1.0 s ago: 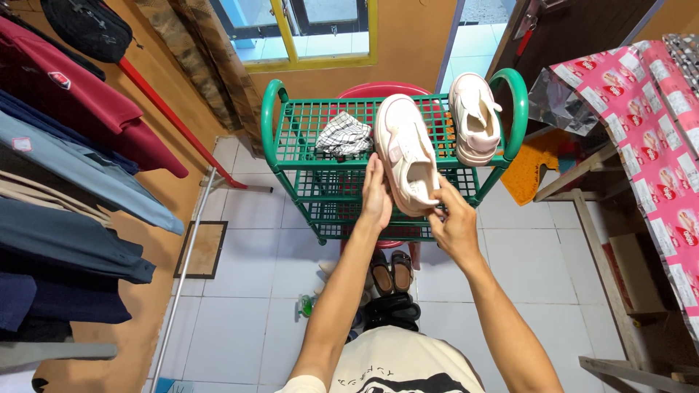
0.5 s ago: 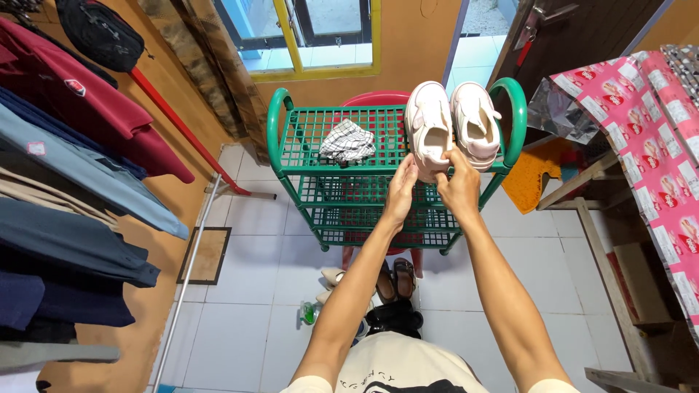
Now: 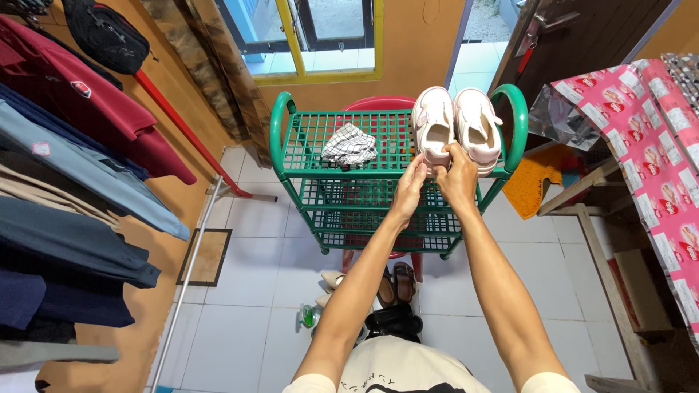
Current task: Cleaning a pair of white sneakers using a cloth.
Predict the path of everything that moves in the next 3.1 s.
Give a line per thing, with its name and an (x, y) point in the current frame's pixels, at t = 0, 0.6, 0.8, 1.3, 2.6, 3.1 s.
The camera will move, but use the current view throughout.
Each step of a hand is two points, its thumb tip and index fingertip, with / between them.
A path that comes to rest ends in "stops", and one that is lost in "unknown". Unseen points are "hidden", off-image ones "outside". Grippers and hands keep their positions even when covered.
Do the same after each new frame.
white checkered cloth: (349, 146) (349, 146) (349, 146) (349, 146) (396, 176) (386, 143)
left hand: (423, 166)/(424, 154) (423, 168)/(424, 156) (423, 169)/(425, 158) (394, 169)/(384, 155) (383, 202)/(385, 186) (389, 164)/(383, 150)
right hand: (437, 166)/(446, 152) (439, 168)/(450, 144) (440, 174)/(458, 149) (445, 191)/(461, 167) (418, 209)/(426, 189) (412, 210)/(416, 192)

